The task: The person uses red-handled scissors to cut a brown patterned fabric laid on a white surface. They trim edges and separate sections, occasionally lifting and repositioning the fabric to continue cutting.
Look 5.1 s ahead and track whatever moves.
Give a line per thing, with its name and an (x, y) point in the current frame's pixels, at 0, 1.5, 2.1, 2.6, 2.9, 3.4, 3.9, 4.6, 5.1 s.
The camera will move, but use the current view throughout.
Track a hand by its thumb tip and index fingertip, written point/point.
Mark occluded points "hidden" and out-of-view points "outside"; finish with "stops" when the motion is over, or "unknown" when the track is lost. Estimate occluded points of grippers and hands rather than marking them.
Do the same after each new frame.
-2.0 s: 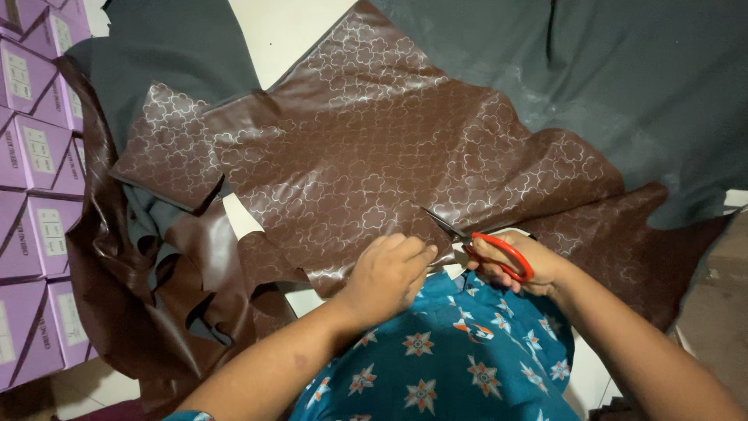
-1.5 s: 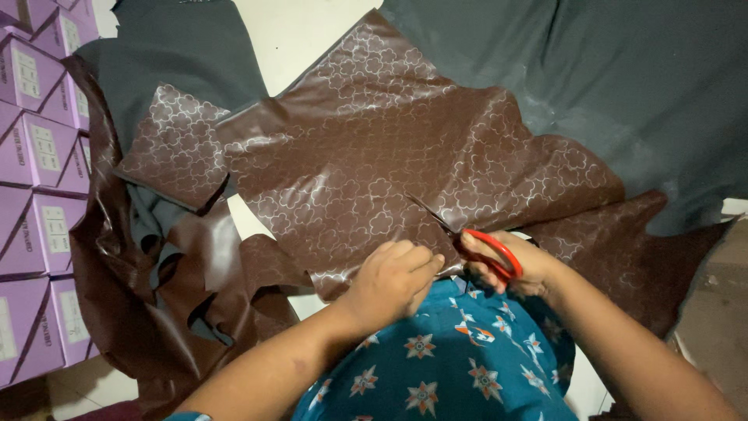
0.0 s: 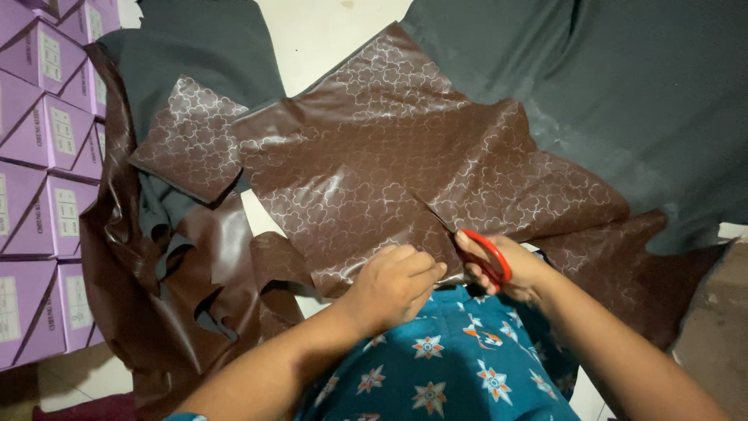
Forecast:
red-handled scissors: (465, 242) (453, 243) (516, 104) (609, 25) (627, 34) (487, 125) (482, 140) (460, 139) (460, 141)
large brown patterned fabric sheet: (432, 181) (441, 176) (410, 155) (474, 66) (478, 23) (469, 62) (459, 54) stops
left hand: (435, 287)/(445, 270) (400, 267)/(397, 242) (268, 173)/(259, 196) (322, 21)/(311, 14) outside (372, 141)/(373, 113) (403, 120)/(402, 84) stops
right hand: (458, 235)/(472, 266) (443, 241)/(453, 266) (495, 110)/(528, 106) (599, 26)/(616, 13) (600, 39)/(631, 36) (482, 134)/(498, 125) (476, 148)/(489, 148) (461, 129)/(453, 155) (456, 133)/(451, 155)

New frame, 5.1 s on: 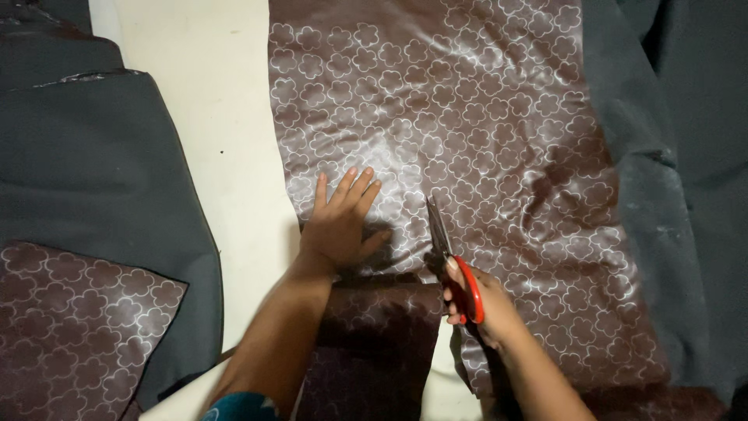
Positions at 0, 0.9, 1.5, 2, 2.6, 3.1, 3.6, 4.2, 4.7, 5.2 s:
red-handled scissors: (456, 267) (452, 258) (445, 238) (440, 222) (440, 200) (448, 201) (446, 184) (444, 170) (442, 168) (436, 161)
right hand: (451, 263)/(442, 276) (445, 253)/(445, 271) (440, 236)/(440, 252) (434, 219)/(430, 235) (438, 194)/(426, 217) (443, 195)/(433, 214) (440, 181)/(435, 201) (438, 165)/(434, 188) (438, 160)/(433, 187) (429, 154)/(426, 178)

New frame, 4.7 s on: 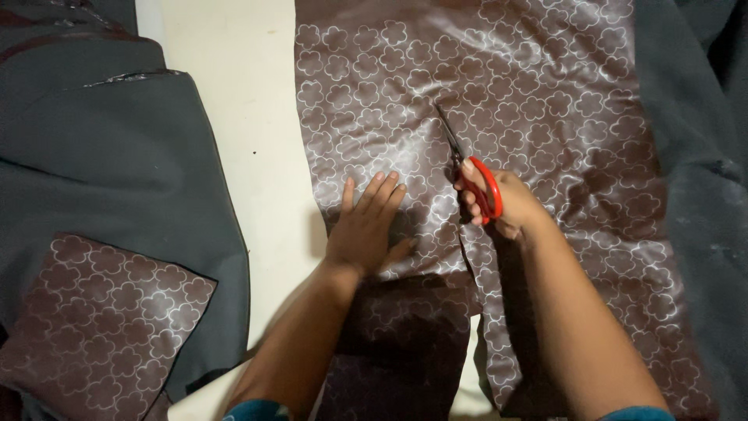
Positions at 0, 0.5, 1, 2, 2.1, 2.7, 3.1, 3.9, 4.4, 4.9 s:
red-handled scissors: (471, 170) (464, 162) (457, 165) (449, 144) (451, 141) (448, 124) (445, 113) (450, 106) (447, 77) (450, 73)
left hand: (412, 244)/(399, 186) (411, 248)/(399, 189) (392, 196)/(386, 147) (391, 196)/(380, 145) (389, 197)/(380, 146) (390, 197)/(378, 145) (390, 200)/(377, 146) (388, 200)/(376, 146) (385, 203)/(375, 145) (372, 180)/(368, 170)
right hand: (467, 161)/(461, 189) (458, 155)/(454, 180) (449, 162)/(454, 183) (442, 140)/(436, 166) (445, 134)/(439, 160) (440, 117)/(435, 147) (438, 100)/(426, 133) (441, 88)/(436, 121) (431, 55)/(431, 95) (440, 44)/(432, 95)

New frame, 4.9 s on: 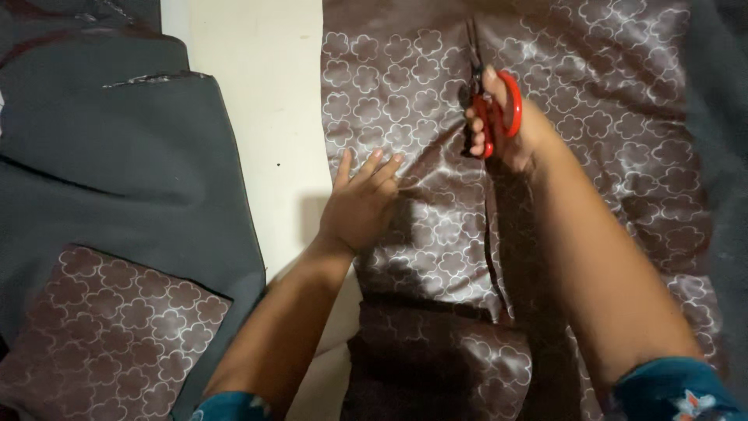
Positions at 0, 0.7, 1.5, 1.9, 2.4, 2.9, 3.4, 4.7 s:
red-handled scissors: (489, 89) (483, 64) (473, 25) (540, 109) (486, 392) outside outside outside
brown patterned fabric strip: hidden hidden hidden hidden (419, 253) outside outside outside
left hand: (395, 194)/(392, 183) (394, 192)/(390, 183) (395, 199)/(392, 185) (396, 192)/(388, 172) (386, 290)/(370, 267) outside outside outside
right hand: (482, 58)/(466, 109) (472, 20)/(454, 69) outside/(441, 5) (527, 99)/(512, 111) (447, 391)/(466, 369) outside outside outside

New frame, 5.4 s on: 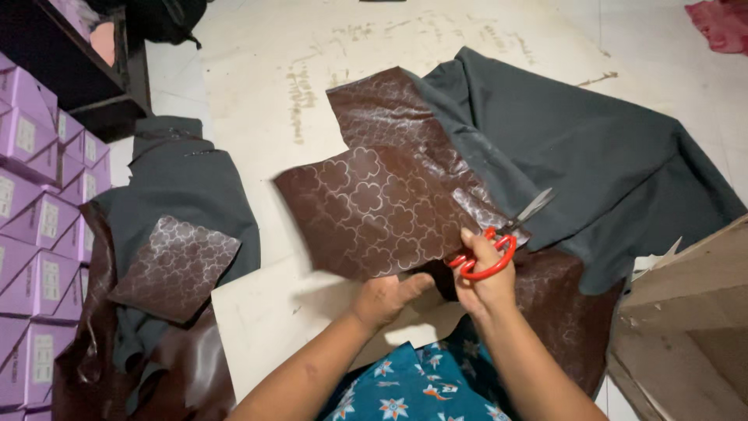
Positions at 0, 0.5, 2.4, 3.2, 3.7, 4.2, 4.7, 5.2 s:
red-handled scissors: (500, 237) (536, 269) hidden outside outside outside outside outside
brown patterned fabric strip: (374, 210) (437, 233) outside outside outside outside outside outside
left hand: (419, 283)/(425, 277) (425, 267)/(439, 261) outside outside outside (703, 325)/(684, 291) outside outside
right hand: (466, 235)/(475, 239) (524, 252)/(516, 263) outside outside outside outside outside outside

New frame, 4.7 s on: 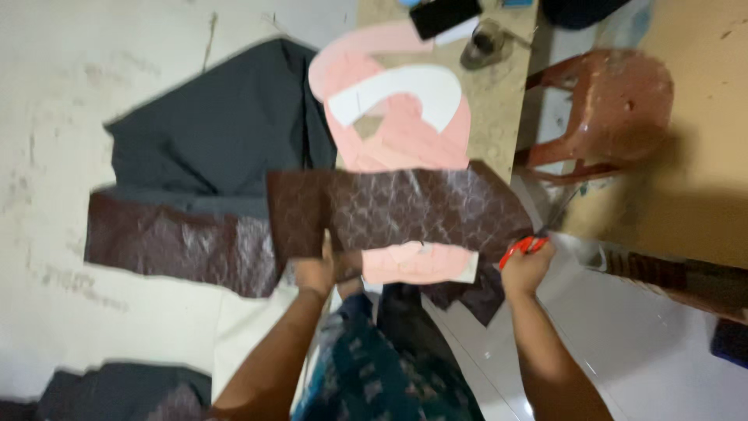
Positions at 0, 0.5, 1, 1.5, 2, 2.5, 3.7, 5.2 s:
red-handled scissors: (534, 240) (521, 246) (433, 283) (497, 273) (533, 276) outside (556, 211) (363, 277)
brown patterned fabric strip: (397, 208) (386, 221) (388, 221) (409, 228) (392, 230) (517, 206) (403, 203) (404, 202)
left hand: (331, 235)/(323, 236) (320, 240)/(335, 245) (337, 237)/(337, 241) (356, 262)/(370, 263) (328, 276)/(340, 281) (344, 240)/(358, 237) (315, 241)/(330, 247) (339, 230)/(340, 238)
right hand: (515, 244)/(533, 241) (505, 245)/(520, 256) (430, 296)/(435, 289) (511, 248)/(486, 257) (522, 253)/(525, 258) outside (536, 197)/(543, 203) (361, 268)/(346, 282)

